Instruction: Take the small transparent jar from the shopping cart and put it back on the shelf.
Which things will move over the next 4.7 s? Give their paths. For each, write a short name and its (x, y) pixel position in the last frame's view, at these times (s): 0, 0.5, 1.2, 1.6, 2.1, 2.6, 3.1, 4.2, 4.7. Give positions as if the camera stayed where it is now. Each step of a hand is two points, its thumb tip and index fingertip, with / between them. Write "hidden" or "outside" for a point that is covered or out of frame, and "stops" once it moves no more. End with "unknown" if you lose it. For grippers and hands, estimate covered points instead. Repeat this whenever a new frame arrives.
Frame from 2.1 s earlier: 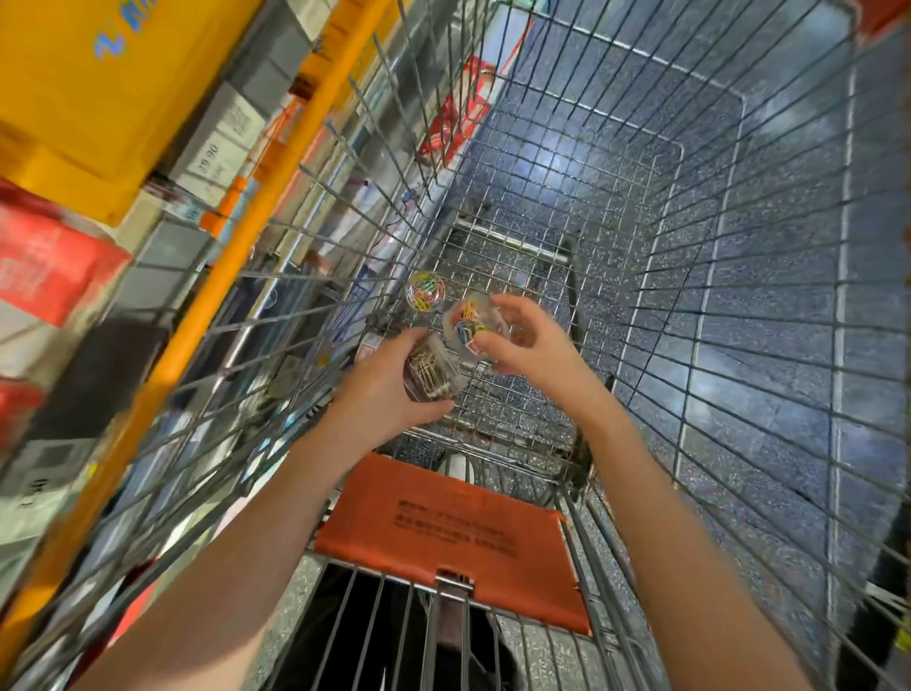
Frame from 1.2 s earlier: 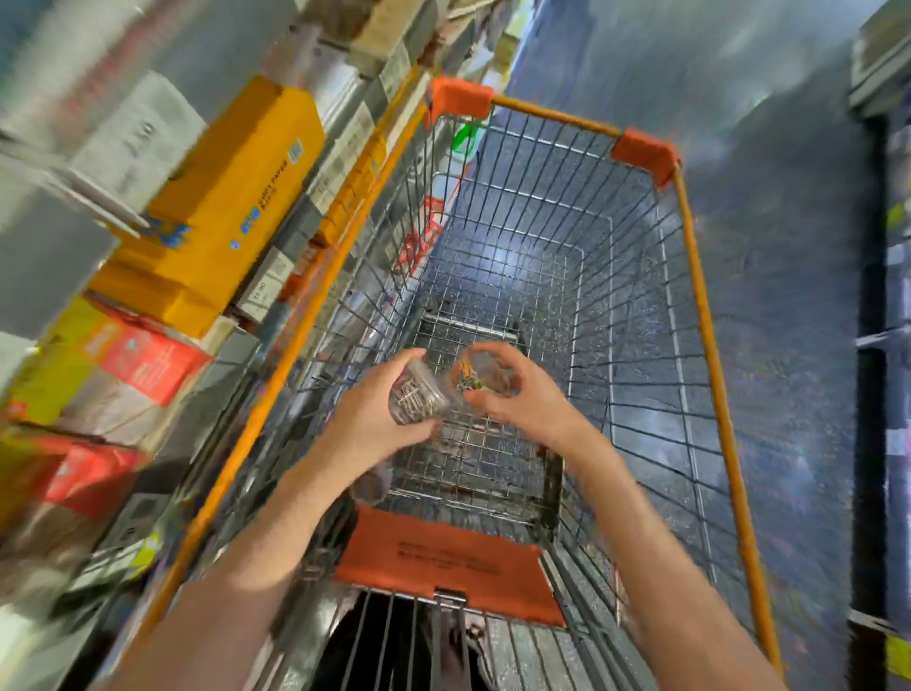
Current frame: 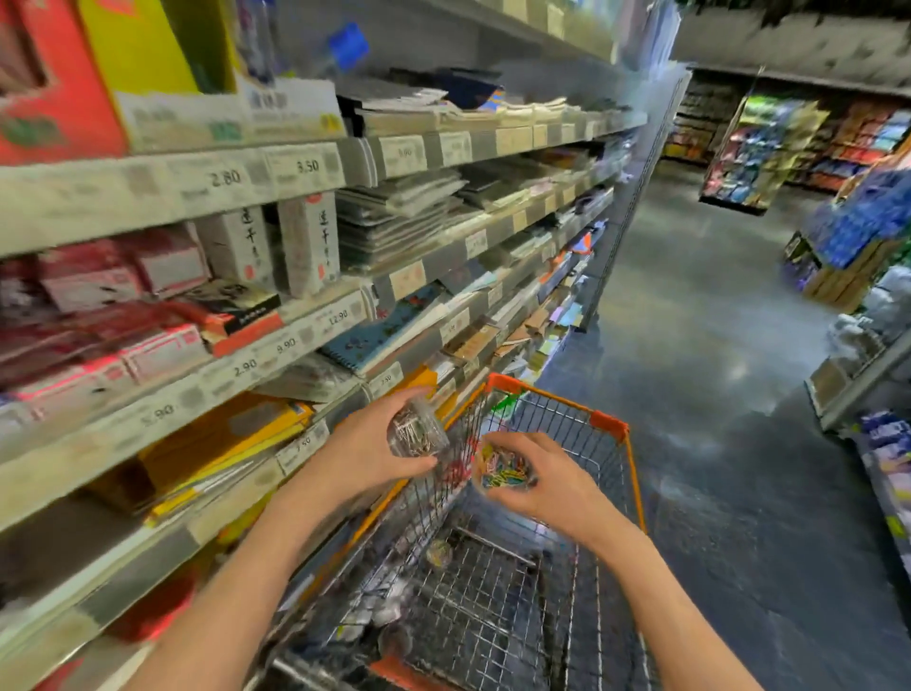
clear jar of silver paper clips: (416, 430) (236, 531) hidden hidden hidden hidden hidden hidden hidden
clear jar of colored paper clips: (504, 466) (410, 524) outside hidden hidden hidden hidden hidden hidden
left hand: (442, 461)/(436, 382) (295, 550)/(272, 432) outside unknown
right hand: (485, 487)/(479, 432) (387, 552)/(361, 481) outside unknown

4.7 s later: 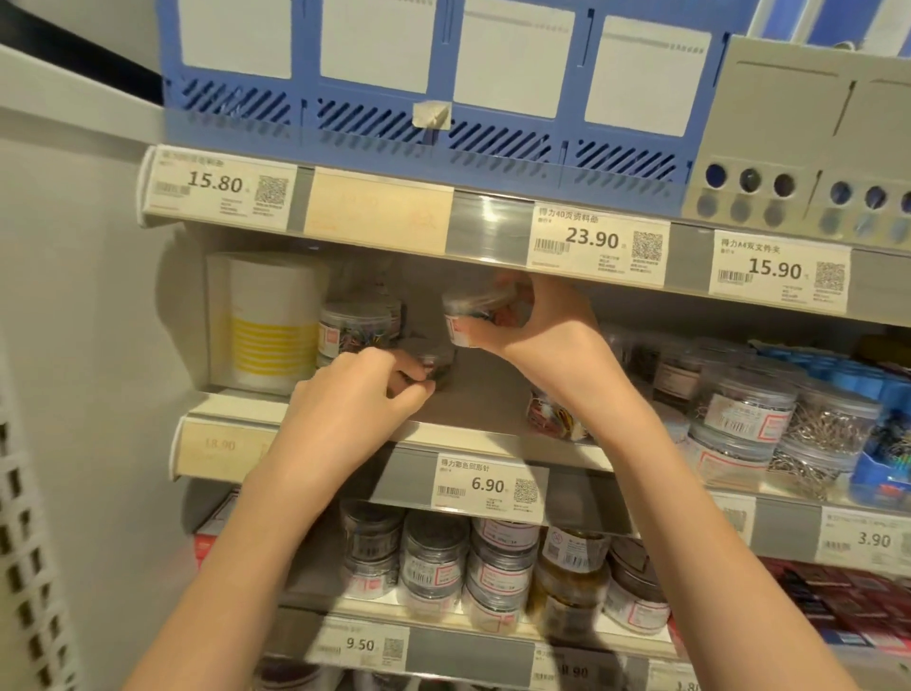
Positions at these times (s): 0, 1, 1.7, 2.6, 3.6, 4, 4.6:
clear jar of silver paper clips: (590, 367) (590, 367) (590, 367) (593, 366) (635, 363) (632, 362) (624, 360)
clear jar of colored paper clips: (480, 318) (435, 391) (416, 381) stops
left hand: (432, 377)/(430, 374) (395, 385)/(429, 357) (396, 385)/(412, 374) (609, 373)/(600, 332) (645, 369)/(632, 328) (643, 366)/(631, 332) (582, 363)/(588, 339)
right hand: (451, 317)/(484, 292) (409, 408)/(440, 368) (460, 361)/(463, 330) (683, 413)/(710, 348) (694, 424)/(721, 374) (690, 419)/(727, 388) (683, 403)/(710, 367)

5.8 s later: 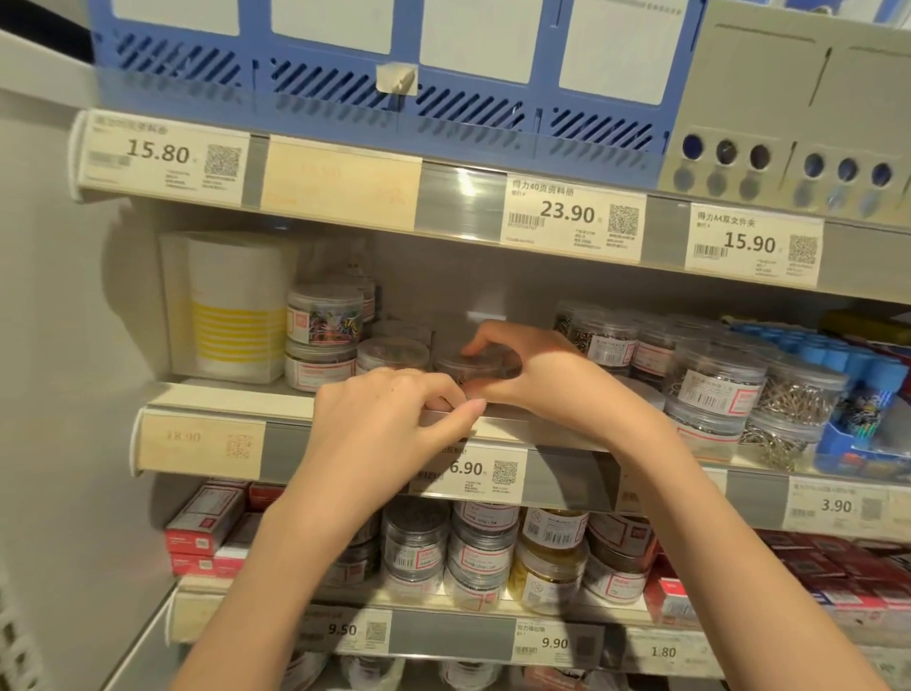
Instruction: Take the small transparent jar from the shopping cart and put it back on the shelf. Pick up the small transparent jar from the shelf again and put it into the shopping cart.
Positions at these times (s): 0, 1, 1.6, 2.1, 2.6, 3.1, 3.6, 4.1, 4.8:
clear jar of colored paper clips: (474, 373) (408, 300) (404, 298) (403, 298) (408, 302) (408, 302) hidden hidden hidden
left hand: (487, 394)/(464, 398) (492, 395)/(468, 387) (486, 390)/(462, 414) (492, 389)/(468, 385) (501, 405)/(498, 385) (781, 552)/(754, 476) outside outside outside
right hand: (457, 388)/(457, 358) (404, 300)/(414, 280) (393, 299)/(399, 276) (406, 299)/(413, 264) (546, 372)/(560, 314) (816, 579)/(830, 456) outside outside outside

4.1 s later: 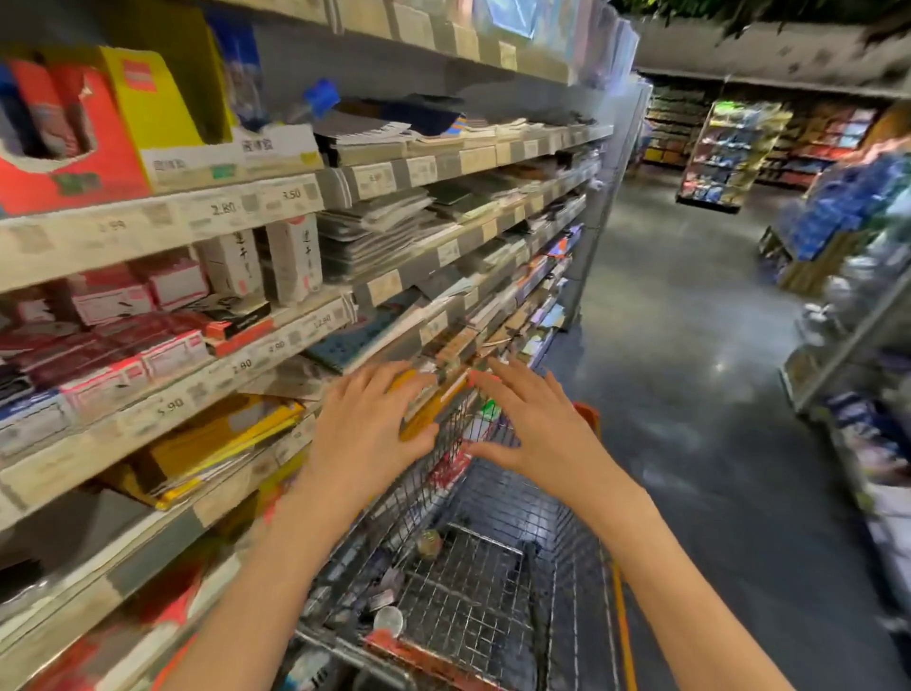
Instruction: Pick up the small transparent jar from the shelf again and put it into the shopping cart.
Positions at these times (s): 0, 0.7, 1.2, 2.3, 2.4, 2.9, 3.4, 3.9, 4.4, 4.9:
clear jar of colored paper clips: (428, 544) (428, 544) (428, 544) (428, 540) (428, 540) (426, 555) (431, 537) (418, 548) (396, 579) (393, 596)
left hand: (440, 418)/(437, 362) (447, 423)/(449, 385) (439, 507)/(440, 471) (422, 563)/(417, 536) (419, 567)/(414, 538) (416, 571)/(413, 539) (420, 568)/(419, 527) (427, 572)/(418, 538) (401, 601)/(393, 563) (402, 615)/(389, 577)
right hand: (461, 441)/(468, 361) (457, 436)/(473, 386) (448, 513)/(459, 473) (424, 557)/(433, 527) (424, 557)/(432, 528) (421, 571)/(430, 544) (424, 552)/(434, 529) (419, 557)/(422, 536) (417, 590)/(422, 564) (399, 624)/(407, 602)

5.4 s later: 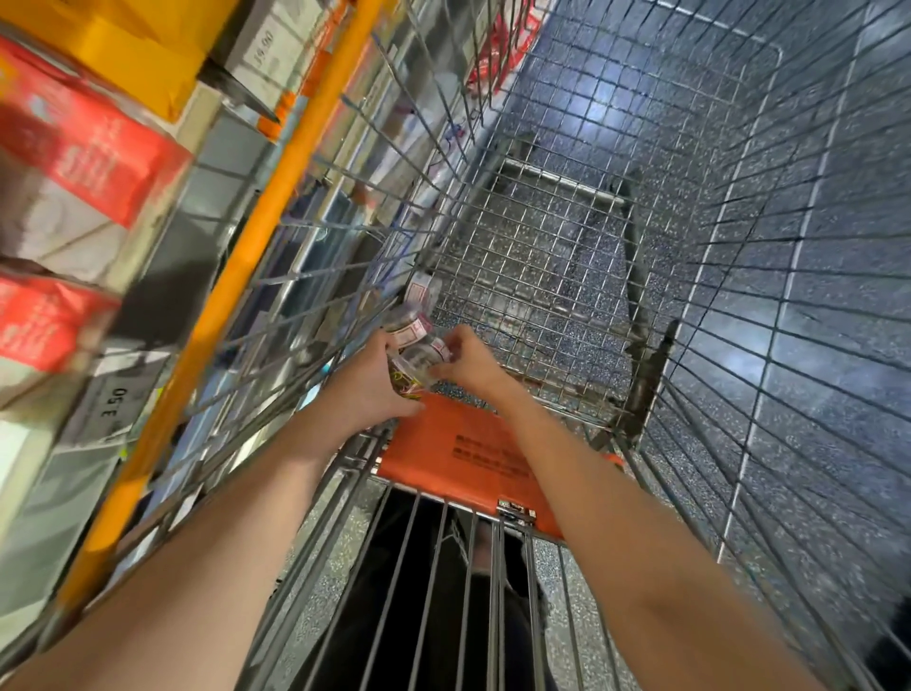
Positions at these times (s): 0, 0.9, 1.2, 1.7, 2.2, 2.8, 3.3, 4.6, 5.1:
clear jar of metal pins with red-white label: (430, 355) (460, 356) (449, 355) (430, 356) (422, 351) (428, 341) (431, 340) (544, 269) hidden
clear jar of silver metal clips: (407, 329) (407, 329) (407, 329) (407, 329) (460, 356) (460, 349) (460, 346) (624, 267) hidden
left hand: (426, 407)/(400, 344) (457, 403)/(429, 341) (454, 407)/(443, 334) (453, 389)/(430, 346) (438, 380)/(409, 344) (443, 368)/(413, 334) (447, 370)/(416, 333) (562, 337)/(516, 266) unknown
right hand: (428, 377)/(443, 346) (453, 378)/(466, 339) (438, 376)/(449, 337) (456, 373)/(432, 333) (469, 372)/(471, 332) (445, 371)/(452, 335) (443, 371)/(452, 336) (551, 302)/(607, 220) unknown

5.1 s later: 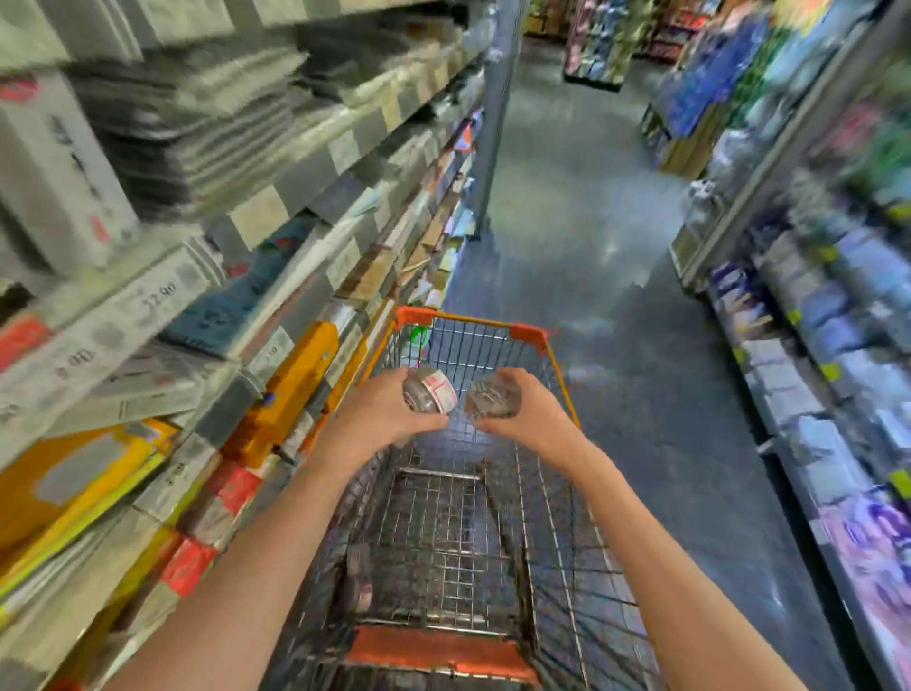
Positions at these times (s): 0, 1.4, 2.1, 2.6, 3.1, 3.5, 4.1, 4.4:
clear jar of metal pins with red-white label: (430, 392) (269, 287) hidden hidden hidden hidden hidden hidden
clear jar of silver metal clips: (492, 398) (411, 289) hidden hidden hidden hidden hidden hidden
left hand: (448, 420)/(424, 388) (348, 326)/(220, 210) unknown
right hand: (472, 426)/(495, 374) (388, 348)/(378, 239) unknown

